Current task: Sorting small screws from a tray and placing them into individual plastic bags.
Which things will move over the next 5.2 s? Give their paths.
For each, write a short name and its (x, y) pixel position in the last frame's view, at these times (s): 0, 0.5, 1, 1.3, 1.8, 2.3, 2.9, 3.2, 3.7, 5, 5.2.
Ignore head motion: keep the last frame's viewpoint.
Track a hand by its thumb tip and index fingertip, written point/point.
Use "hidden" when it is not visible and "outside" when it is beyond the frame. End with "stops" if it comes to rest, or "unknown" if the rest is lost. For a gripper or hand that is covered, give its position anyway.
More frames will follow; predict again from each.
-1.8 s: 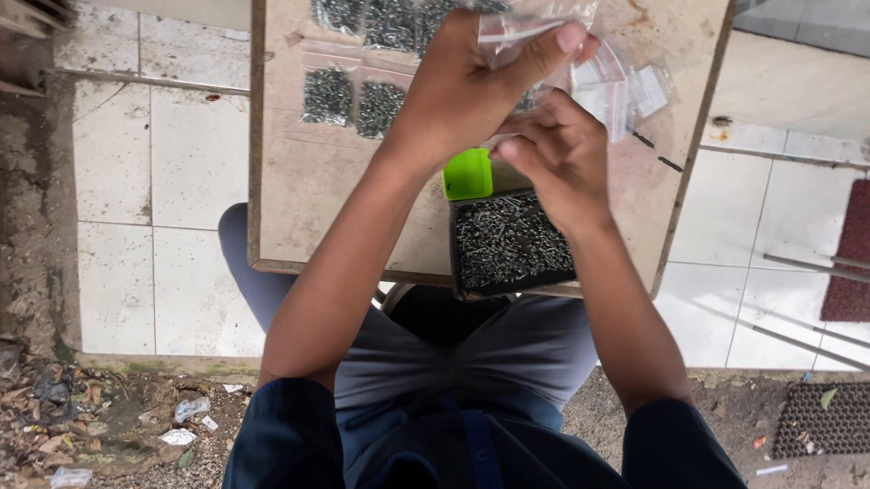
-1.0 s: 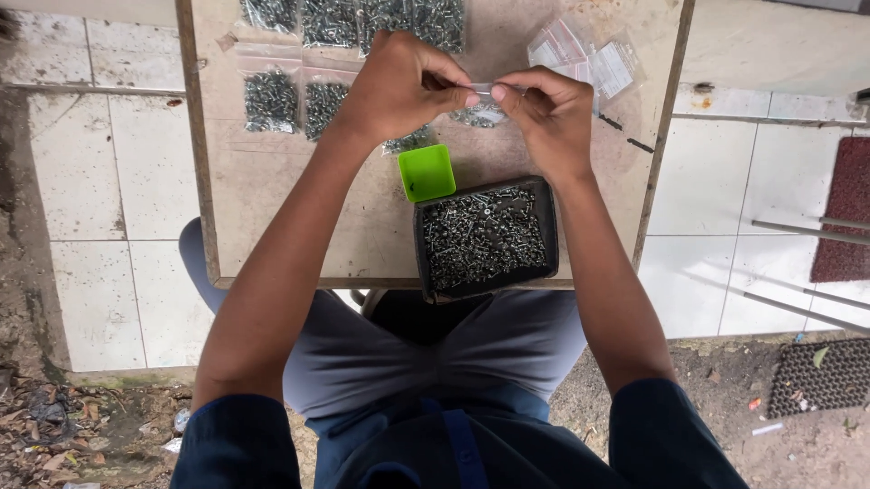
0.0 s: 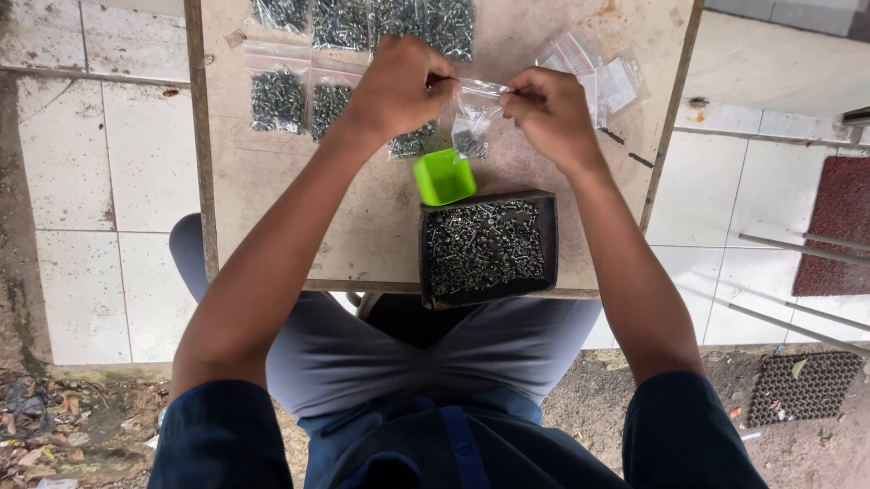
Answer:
green plastic cup: (444, 178) (444, 178) (444, 178) (444, 178) (444, 178) (467, 182) (532, 148) (532, 148) (532, 148) (389, 220) (389, 223)
black tray of screws: (488, 249) (488, 249) (488, 249) (488, 249) (488, 249) (488, 249) (493, 245) (493, 250) (510, 239) (532, 265) (532, 265)
left hand: (459, 91)/(458, 94) (456, 87)/(460, 90) (457, 93)/(454, 95) (442, 94)/(448, 96) (454, 122)/(458, 116) (455, 148)/(458, 137) (457, 286)/(443, 195) (445, 310)/(446, 218) (442, 304)/(458, 193) (403, 240)/(360, 198) (403, 243)/(361, 202)
right hand: (504, 101)/(499, 98) (492, 88)/(492, 88) (476, 99)/(481, 92) (487, 97)/(484, 92) (476, 94)/(480, 84) (476, 179)/(468, 153) (551, 190)/(551, 162) (550, 230)/(546, 210) (484, 256)/(479, 228) (562, 118)/(613, 81) (566, 119)/(587, 100)

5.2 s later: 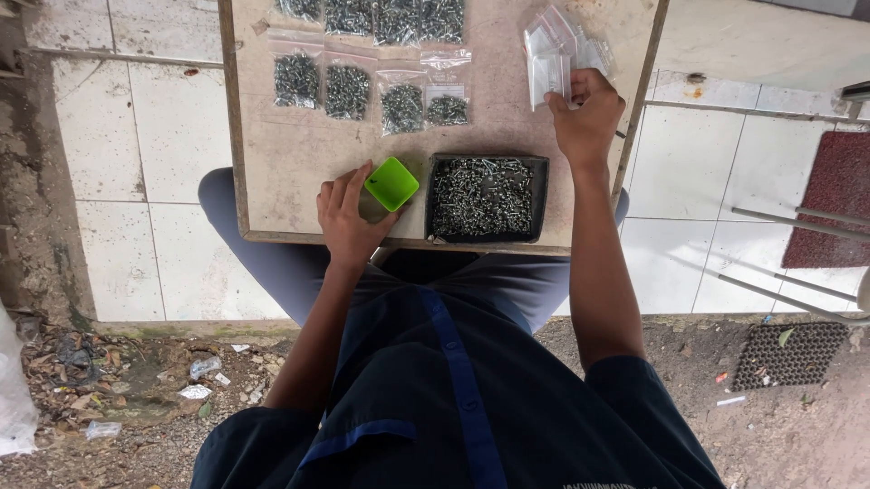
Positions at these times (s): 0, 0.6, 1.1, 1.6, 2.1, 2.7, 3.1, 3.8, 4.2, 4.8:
green plastic cup: (391, 183) (418, 193) stops
clear zip bag with white label: (549, 77) (490, 140) (457, 163) (451, 166) (447, 174) (457, 145) (459, 150) (442, 161) (428, 165) (422, 156)
spare clear zip bags with labels: (551, 73) (496, 135) (470, 153) (513, 118) (533, 107) stops
left hand: (404, 201)/(369, 165) (445, 167)/(419, 117) (457, 163)/(442, 146) (443, 151)/(430, 144) (453, 154)/(439, 142) (460, 161)/(448, 150) (445, 163)/(451, 156) (447, 179)/(432, 140) (443, 181)/(427, 138) (430, 172)/(410, 125)
right hand: (546, 95)/(564, 78) (487, 160)/(496, 130) (486, 166)/(472, 128) (542, 119)/(550, 112) (475, 169)/(471, 161) (456, 168)/(455, 176) (451, 176)/(459, 161) (448, 183)/(447, 163) (441, 193)/(440, 171) (448, 179)/(446, 173)

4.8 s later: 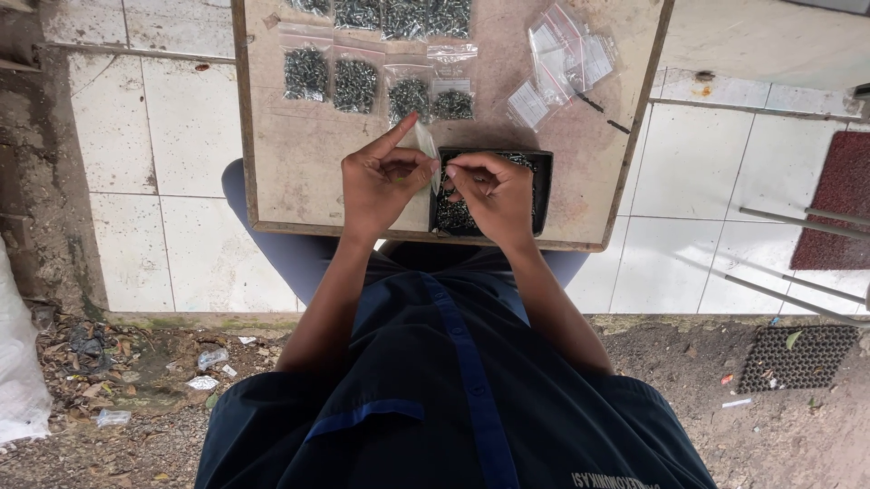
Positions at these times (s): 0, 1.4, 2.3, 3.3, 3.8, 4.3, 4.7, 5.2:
clear zip bag with white label: (426, 147) (444, 180) (449, 157) (464, 163) (456, 165) (464, 158) (466, 152) (457, 156)
left hand: (433, 162)/(414, 116) (439, 193)/(442, 150) (479, 235)/(478, 187) (458, 189)/(484, 114) (429, 149)/(432, 101) (437, 140)/(451, 107) (485, 194)/(480, 174) (473, 197)/(476, 204)
right hand: (451, 170)/(449, 163) (454, 180)/(449, 176) (467, 177)/(463, 173) (473, 164)/(466, 163) (464, 182)/(457, 181) (466, 166)/(469, 167) (458, 160)/(470, 162) (465, 147)/(464, 147)

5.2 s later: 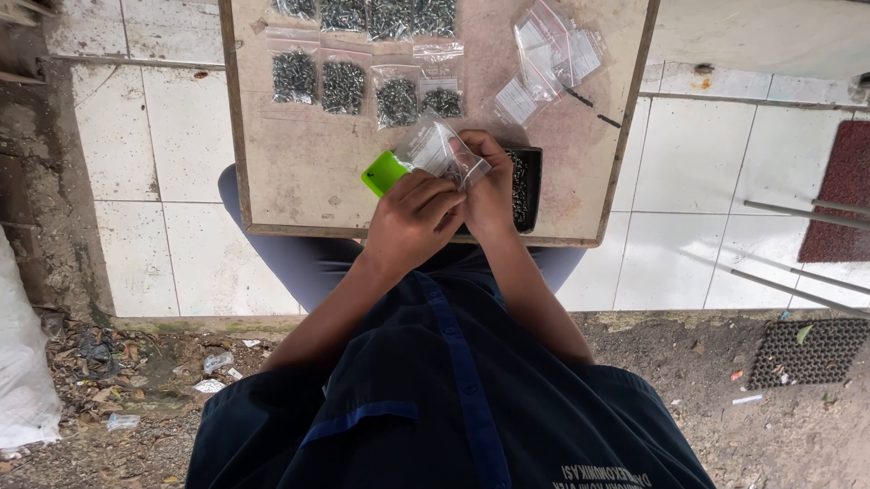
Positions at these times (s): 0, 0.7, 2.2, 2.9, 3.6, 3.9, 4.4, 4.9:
clear zip bag with white label: (443, 153) (449, 185) (354, 166) (370, 173) (364, 174) (364, 175) (407, 192) (439, 199)
left hand: (459, 194)/(462, 201) (422, 181)/(452, 153) (387, 178)/(353, 137) (398, 184)/(368, 146) (393, 182)/(365, 148) (393, 184)/(365, 148) (433, 209)/(416, 166) (462, 215)/(453, 174)
right hand: (452, 144)/(451, 144) (433, 168)/(453, 152) (471, 186)/(474, 188) (441, 242)/(438, 198) (444, 243)/(456, 218) (441, 234)/(459, 219) (485, 163)/(479, 184) (481, 179)/(465, 194)

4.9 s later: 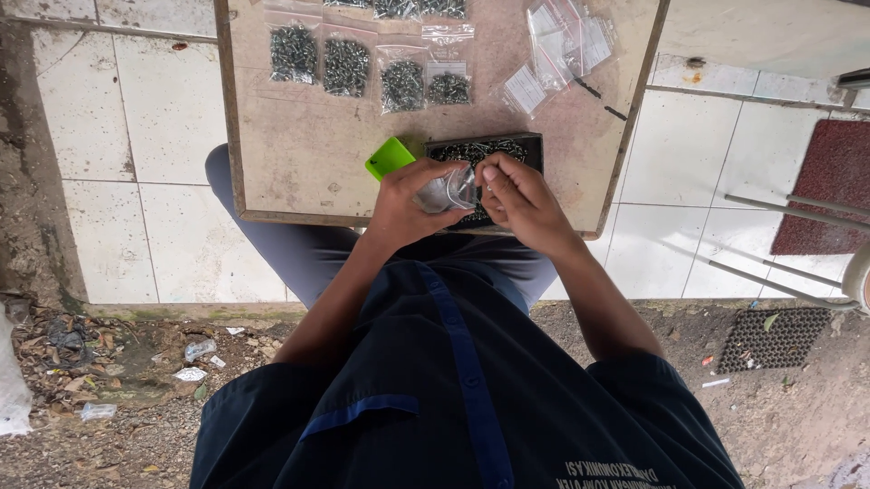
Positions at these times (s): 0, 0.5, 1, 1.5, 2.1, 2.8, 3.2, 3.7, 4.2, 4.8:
clear zip bag with white label: (446, 190) (453, 197) (392, 175) (396, 170) (400, 163) (380, 164) (374, 157) (321, 108) stops
left hand: (470, 207)/(464, 165) (469, 206)/(478, 172) (390, 203)/(380, 163) (398, 206)/(378, 175) (366, 182)/(370, 119) (382, 166)/(374, 134) (360, 149)/(361, 101) (320, 160)/(309, 126) (398, 180)/(384, 149) (395, 180)/(383, 151)
right hand: (492, 170)/(473, 186) (484, 176)/(465, 186) (510, 170)/(490, 185) (487, 181)/(467, 194) (487, 179)/(468, 192) (481, 170)/(470, 181) (477, 171)/(472, 183) (441, 175)/(422, 186) (402, 160)/(382, 157) (412, 145)/(401, 146)

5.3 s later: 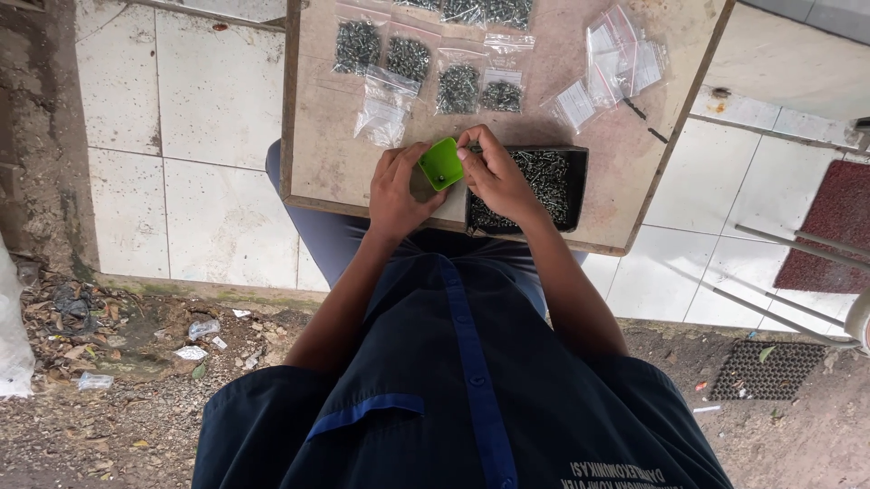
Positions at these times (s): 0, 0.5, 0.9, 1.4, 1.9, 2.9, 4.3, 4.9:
green plastic cup: (442, 164) (438, 163) (426, 148) (426, 148) (426, 148) (426, 148) (450, 169) (451, 179)
left hand: (445, 183)/(427, 147) (438, 184)/(430, 148) (438, 182)/(437, 174) (462, 179)/(467, 168) (456, 174)/(460, 171) (423, 143)/(409, 121) (454, 187)/(451, 150) (467, 156)/(468, 150)
right hand: (467, 150)/(456, 149) (491, 135)/(484, 130) (553, 154)/(545, 149) (560, 158)/(551, 154) (558, 159)/(549, 155) (546, 162)/(540, 158) (461, 136)/(449, 138) (470, 129)/(456, 133)

